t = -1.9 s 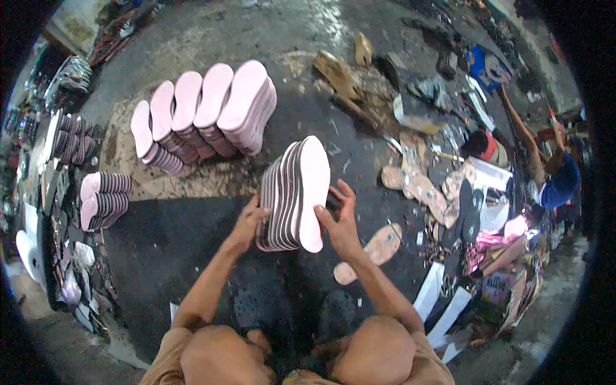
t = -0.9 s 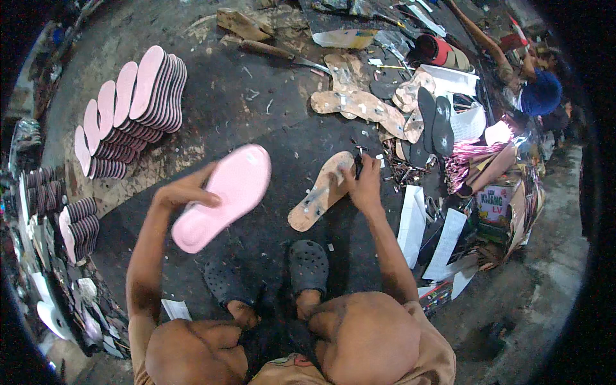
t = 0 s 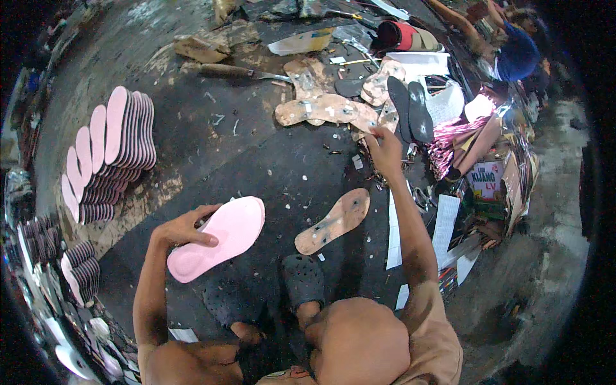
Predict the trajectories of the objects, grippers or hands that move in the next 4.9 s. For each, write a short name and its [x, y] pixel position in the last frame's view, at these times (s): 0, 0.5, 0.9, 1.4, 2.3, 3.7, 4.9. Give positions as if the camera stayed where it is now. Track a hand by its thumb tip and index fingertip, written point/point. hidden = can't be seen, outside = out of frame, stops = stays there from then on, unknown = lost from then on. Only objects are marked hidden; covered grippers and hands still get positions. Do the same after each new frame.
brown sole template: [354, 113] [354, 113] [354, 113] [382, 108] [226, 238] [225, 233] [239, 227]
brown sole template: [320, 110] [322, 125] [328, 183] stops
left hand: [218, 247]/[223, 209] [217, 250]/[224, 209] [217, 248]/[224, 206] [158, 209]/[127, 168] [213, 274]/[204, 251] [208, 268]/[188, 233] [218, 266]/[197, 223]
right hand: [366, 136]/[373, 131] [354, 138]/[361, 131] [367, 155]/[374, 149] [411, 138]/[411, 126] [266, 202]/[268, 195] [217, 265]/[220, 256] [210, 232]/[211, 225]

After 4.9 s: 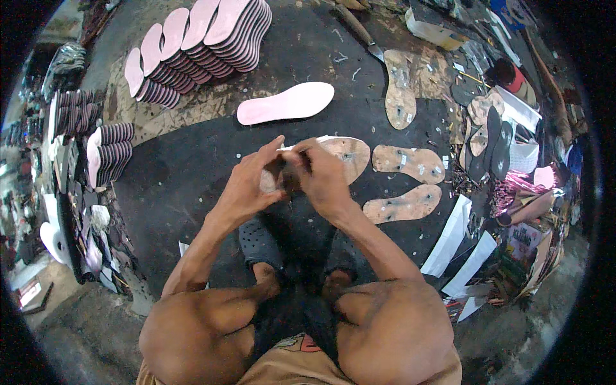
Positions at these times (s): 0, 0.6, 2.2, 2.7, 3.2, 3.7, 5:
brown sole template: [322, 164] [298, 129] [284, 97] [286, 81] [305, 164] stops
thin marking pen: hidden [391, 154] [382, 151] [399, 152] [363, 147] [353, 151] [366, 146]
left hand: [277, 196]/[279, 142] [267, 167]/[267, 121] [265, 119]/[268, 92] [267, 114]/[263, 87] [276, 193]/[285, 166] [277, 189]/[278, 143] [276, 189]/[280, 149]
right hand: [293, 155]/[298, 149] [388, 149]/[382, 151] [381, 145]/[380, 146] [401, 151]/[398, 152] [363, 145]/[363, 147] [333, 153]/[336, 149] [363, 141]/[363, 145]

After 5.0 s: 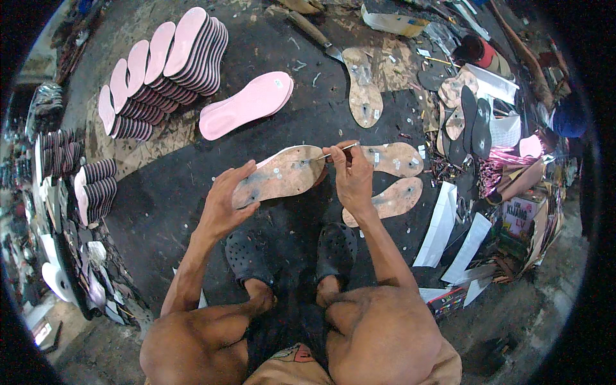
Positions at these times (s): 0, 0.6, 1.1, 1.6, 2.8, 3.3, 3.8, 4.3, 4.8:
brown sole template: [279, 176] [286, 170] [247, 101] [278, 175] [278, 169] [276, 174] [278, 175] [284, 175] [265, 151]
thin marking pen: [337, 151] [336, 150] [336, 149] [341, 166] hidden [342, 169] [348, 165] [353, 162] [359, 158]
left hand: [254, 206]/[252, 167] [256, 207]/[243, 153] [228, 134]/[231, 114] [252, 201]/[253, 178] [252, 192]/[242, 156] [250, 198]/[245, 166] [256, 200]/[248, 162] [256, 200]/[248, 160] [238, 174]/[229, 140]
right hand: [333, 147]/[334, 150] [254, 176]/[258, 171] [337, 146]/[339, 148] [340, 162]/[339, 165] [269, 186]/[270, 182] [350, 161]/[346, 165] [315, 168]/[319, 166] [259, 184]/[264, 179] [356, 152]/[353, 156]

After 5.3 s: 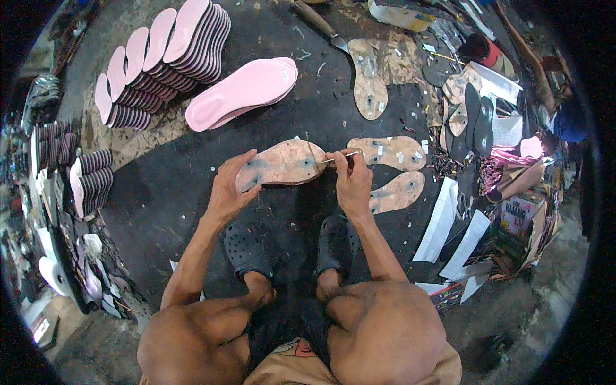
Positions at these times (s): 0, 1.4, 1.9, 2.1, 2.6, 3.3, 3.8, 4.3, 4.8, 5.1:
stack of pink and black soles: [278, 167] [278, 167] [278, 167] [278, 167] [278, 167] [278, 167] [278, 167] [278, 167] [231, 93] [238, 98]
brown sole template: [281, 165] [282, 165] [278, 164] [277, 166] [256, 111] [282, 167] [271, 169] [273, 148] [351, 172] [377, 169]
thin marking pen: [339, 157] [345, 160] [333, 157] [328, 156] [312, 153] [336, 164] [319, 162] [298, 159] hidden hidden
left hand: [257, 188]/[254, 152] [257, 188]/[255, 154] [259, 186]/[254, 149] [262, 187]/[254, 146] [235, 144]/[224, 105] [258, 190]/[257, 155] [256, 190]/[252, 152] [247, 172]/[240, 133] [257, 109]/[257, 63] [251, 94]/[255, 82]
right hand: [337, 154]/[340, 157] [343, 156]/[342, 158] [313, 160]/[318, 157] [276, 154]/[279, 150] [301, 153]/[303, 151] [336, 161]/[336, 163] [282, 158]/[286, 156] [289, 159]/[293, 155] [367, 132]/[389, 113] [304, 154]/[291, 110]

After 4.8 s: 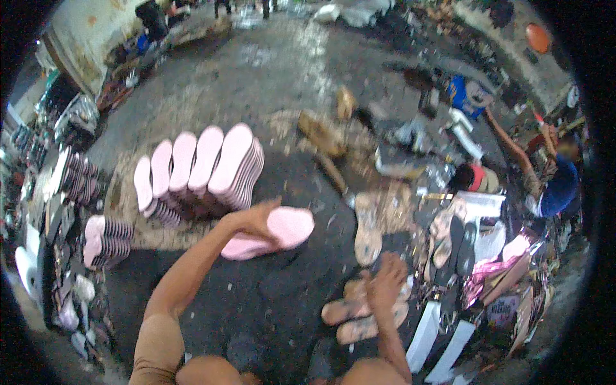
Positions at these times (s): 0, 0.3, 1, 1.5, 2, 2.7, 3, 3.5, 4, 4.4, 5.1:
stack of pink and black soles: [269, 233] [274, 238] [290, 282] [288, 280] [293, 284] [280, 314] [167, 304] [120, 274] stops
stack of pink and black soles: [237, 166] [237, 166] [237, 166] [237, 166] [237, 166] [237, 166] [237, 166] [237, 166] [237, 166] [240, 177] [298, 288]
brown sole template: [354, 307] [376, 305] stops
left hand: [288, 251]/[292, 210] [286, 239]/[288, 223] [288, 275]/[247, 244] [283, 294]/[264, 256] [281, 300]/[261, 268] [277, 311]/[270, 278] [171, 297]/[187, 286] [116, 271]/[132, 264] [233, 251]/[231, 240] [252, 217]/[256, 214] [298, 297]/[270, 251]
right hand: [372, 275]/[391, 259] [318, 290]/[313, 254] [318, 290]/[319, 281] [299, 292]/[316, 269] [309, 303]/[325, 277] [295, 313]/[309, 277] [303, 318]/[311, 283] [376, 315]/[379, 298] [306, 201]/[320, 186] [257, 169]/[285, 171] [304, 313]/[310, 292]

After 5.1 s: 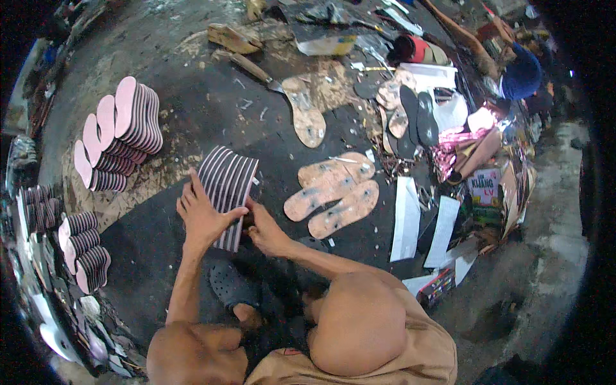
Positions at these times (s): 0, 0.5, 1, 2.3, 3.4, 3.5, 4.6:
stack of pink and black soles: [226, 194] [204, 201] [231, 215] hidden [234, 223] stops
brown sole template: [325, 191] [325, 191] [325, 228] [241, 214] [229, 212] [234, 216] [247, 209]
thin marking pen: [345, 160] [340, 168] hidden [277, 181] [305, 168] [300, 171] hidden
pink sole: hidden hidden [231, 215] hidden [196, 168] stops
left hand: [239, 207]/[192, 170] [213, 205]/[184, 166] [234, 209]/[223, 175] [225, 251]/[218, 223] [210, 243]/[194, 206] [214, 245]/[199, 209] [223, 246]/[210, 207]
right hand: [254, 223]/[248, 197] [346, 164]/[350, 152] [354, 197]/[346, 191] [273, 180]/[275, 175] [304, 162]/[302, 166] [300, 164]/[298, 167] [225, 234]/[229, 228]

